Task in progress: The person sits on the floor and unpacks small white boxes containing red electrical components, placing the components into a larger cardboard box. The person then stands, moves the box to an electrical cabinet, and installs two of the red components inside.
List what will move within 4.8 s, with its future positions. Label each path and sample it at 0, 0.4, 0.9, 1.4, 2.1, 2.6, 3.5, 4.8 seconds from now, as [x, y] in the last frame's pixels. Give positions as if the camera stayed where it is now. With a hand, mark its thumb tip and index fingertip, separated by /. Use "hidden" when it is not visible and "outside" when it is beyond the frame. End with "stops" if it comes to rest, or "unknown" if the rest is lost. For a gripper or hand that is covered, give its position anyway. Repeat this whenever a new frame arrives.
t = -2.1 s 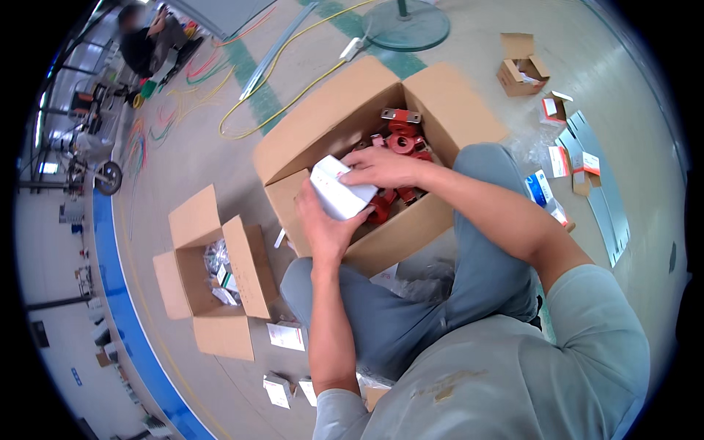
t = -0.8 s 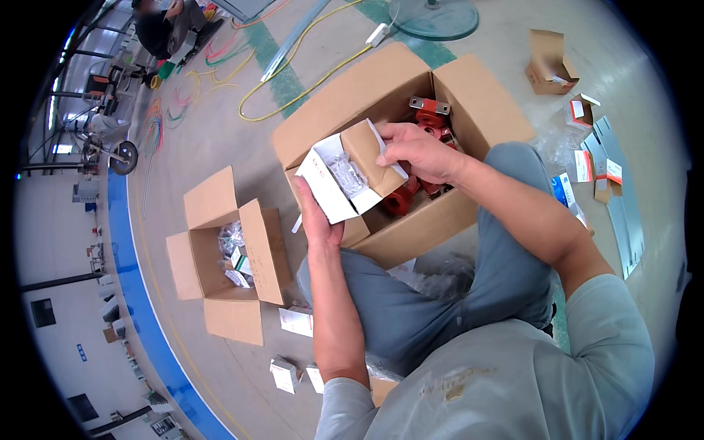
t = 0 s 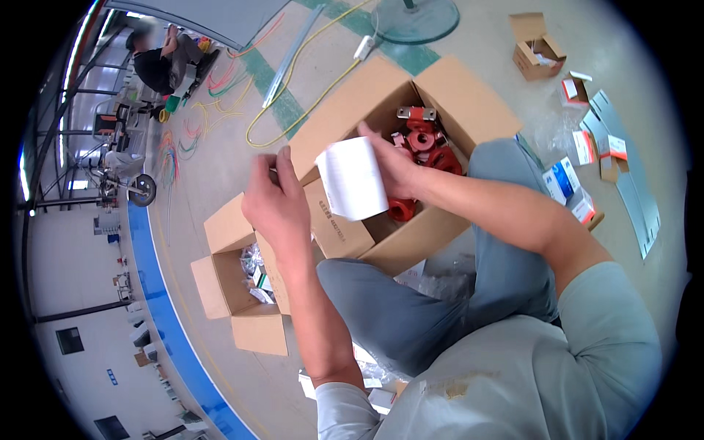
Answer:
small white box: [352, 178] [366, 217] [342, 199] [355, 196] [378, 191] [373, 176] [348, 193] [254, 295]
left hand: [308, 149]/[301, 159] [311, 163]/[316, 167] [364, 230]/[321, 195] [356, 228]/[321, 201] [358, 228]/[324, 207] [347, 215]/[316, 199] [302, 210]/[316, 198] [247, 282]/[229, 281]
right hand: [362, 125]/[332, 155] [352, 158]/[342, 189] [349, 158]/[352, 171] [353, 154]/[356, 176] [374, 168]/[369, 189] [365, 162]/[371, 166] [372, 202]/[354, 180] [356, 137]/[343, 153]

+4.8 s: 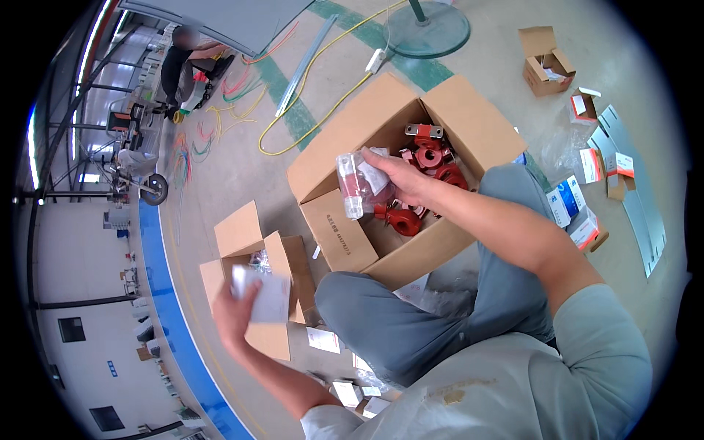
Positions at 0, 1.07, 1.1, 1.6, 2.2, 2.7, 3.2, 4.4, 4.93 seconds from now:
small white box: [262, 295] [322, 374] stops
red ring-shaped component: [366, 184] [347, 210] [351, 210] [346, 210] [378, 216] [402, 180] [400, 176] hidden hidden
clear plastic bag: [362, 181] [340, 206] [341, 205] [337, 207] [365, 212] [371, 180] [377, 166] hidden hidden
white paper leaflet: [375, 175] [360, 186] [365, 173] [392, 195] [403, 223] [432, 192] [427, 169] hidden hidden
left hand: [256, 284]/[239, 282] [312, 212]/[332, 199] [310, 213]/[331, 200] [293, 222]/[317, 205] [326, 207]/[337, 211] [335, 185]/[342, 194] [302, 210]/[319, 217] [374, 238]/[365, 232] [375, 236]/[367, 230]
right hand: [367, 151]/[355, 165] [369, 162]/[368, 166] [371, 152]/[371, 157] [387, 177]/[376, 177] [388, 218]/[388, 208] [419, 188]/[422, 175] [423, 155]/[420, 152] [375, 216]/[357, 199] [378, 215]/[365, 202]

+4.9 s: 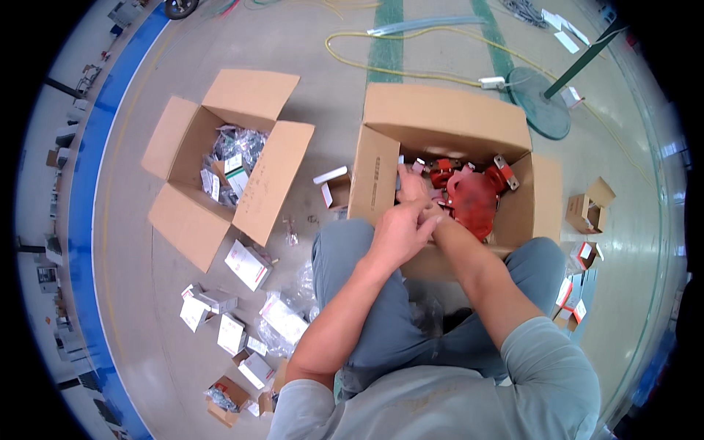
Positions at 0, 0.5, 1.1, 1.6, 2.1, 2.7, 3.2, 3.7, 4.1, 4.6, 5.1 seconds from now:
small white box: [400, 164] [417, 174] [475, 182] [480, 194] [487, 188] [458, 178] [535, 176] [253, 237] hidden hidden hidden
red ring-shaped component: hidden hidden hidden hidden hidden hidden [485, 191] [468, 174] [462, 191] [442, 176] [436, 180]
clear plastic bag: hidden hidden hidden hidden [470, 183] [477, 187] [483, 190] [463, 173] [453, 189] [436, 168] [434, 169]
white paper leaflet: hidden hidden hidden hidden hidden hidden hidden [471, 185] [458, 200] [438, 173] [436, 169]
left hand: [436, 219]/[427, 207] [434, 210]/[427, 198] [477, 215]/[449, 142] [461, 219]/[471, 163] [470, 206]/[451, 145] [429, 145]/[413, 145] [521, 133]/[482, 106] [251, 197]/[228, 188] [438, 184]/[426, 155] [416, 156]/[416, 151] [406, 150]/[414, 156]
right hand: [399, 191]/[397, 170] [409, 186]/[414, 167] [470, 197]/[471, 187] [470, 209]/[474, 174] [500, 191]/[485, 175] [480, 173]/[479, 164] [514, 160]/[469, 151] [495, 154]/[462, 157] [481, 163]/[450, 169] [466, 172]/[451, 170] [464, 177]/[458, 158]

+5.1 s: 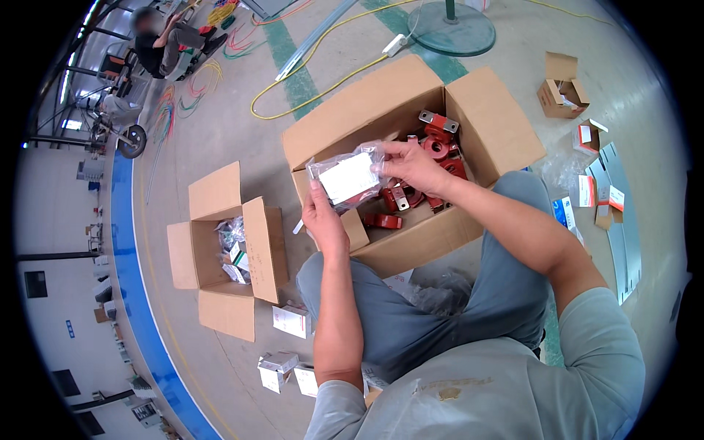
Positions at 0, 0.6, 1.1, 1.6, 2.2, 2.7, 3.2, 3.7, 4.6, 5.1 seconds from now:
red ring-shaped component: [352, 187] [407, 189] [400, 165] [400, 165] [400, 165] [400, 165] hidden hidden hidden hidden
clear plastic bag: [347, 178] [400, 177] [394, 179] [404, 186] [408, 198] [412, 196] [400, 185] [290, 320] hidden hidden
white paper leaflet: [349, 177] [419, 167] [428, 136] [426, 168] [420, 172] [416, 163] [410, 152] [356, 179] [221, 233] [221, 233]
left hand: [311, 183]/[329, 177] [382, 168]/[380, 171] [392, 163]/[384, 169] [406, 179]/[401, 176] [411, 188]/[405, 181] [414, 191]/[409, 179] [398, 179]/[393, 171] [279, 325]/[275, 327] [391, 226]/[383, 216] [383, 219]/[375, 211]
right hand: [374, 167]/[363, 154] [425, 156]/[431, 154] [438, 134]/[441, 131] [422, 168]/[406, 163] [424, 173]/[411, 172] [429, 176]/[420, 174] [413, 156]/[411, 153] [365, 176]/[358, 172] [361, 181]/[347, 162] [360, 183]/[352, 166]

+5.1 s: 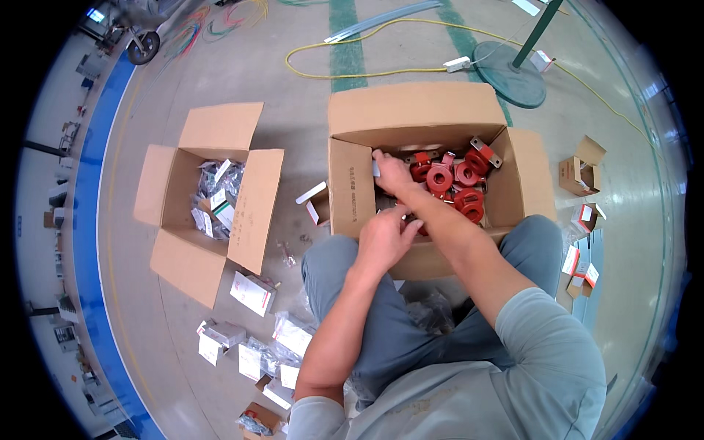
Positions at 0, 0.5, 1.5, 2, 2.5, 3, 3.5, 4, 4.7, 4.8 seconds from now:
small white box: [376, 168] [425, 178] [485, 220] [457, 198] [440, 185] [482, 192] [470, 205] [477, 196] [431, 198] [430, 194]
left hand: [416, 223]/[409, 212] [432, 223]/[386, 175] [450, 219]/[430, 176] [376, 166]/[408, 165] [358, 164]/[384, 151] [436, 220]/[407, 155] [425, 227]/[432, 176] [435, 225]/[425, 165] [419, 175]/[402, 172] [418, 175]/[390, 169]
right hand: [379, 177]/[379, 157] [433, 171]/[441, 156] [464, 193]/[460, 205] [448, 188]/[444, 159] [422, 212]/[426, 164] [448, 198]/[447, 170] [442, 202]/[435, 197] [432, 190]/[439, 186] [453, 177]/[451, 172] [452, 177]/[449, 165]

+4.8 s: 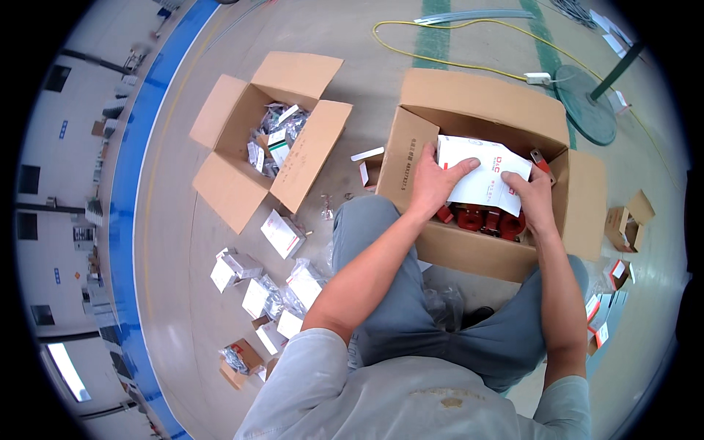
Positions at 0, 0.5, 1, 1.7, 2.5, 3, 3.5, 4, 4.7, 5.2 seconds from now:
small white box: [479, 174] [436, 157] [451, 167] [345, 113] hidden hidden hidden hidden [288, 272] [288, 272]
red ring-shaped component: hidden [473, 149] [485, 153] [503, 160] [498, 167] [501, 157] [511, 159] [486, 177] hidden hidden
clear plastic bag: hidden [472, 143] [484, 147] [502, 154] [495, 161] [508, 146] [496, 131] [444, 106] [478, 160] hidden
white paper leaflet: hidden hidden hidden hidden hidden hidden [484, 127] [436, 111] [472, 162] [474, 156]
left hand: [474, 161]/[448, 149] [421, 135]/[455, 144] [505, 155]/[476, 116] [413, 72]/[382, 45] [501, 132]/[482, 139] [520, 105]/[499, 116] [493, 100]/[477, 105] [418, 84]/[424, 90] [455, 142]/[463, 149] [292, 227]/[271, 208]
right hand: [505, 173]/[505, 162] [484, 235]/[485, 183] [535, 151]/[478, 144] [531, 148]/[497, 140] [531, 144]/[480, 143] [535, 140]/[495, 145] [549, 138]/[500, 147] [490, 179]/[497, 183] [485, 175]/[482, 162] [485, 165]/[486, 167]

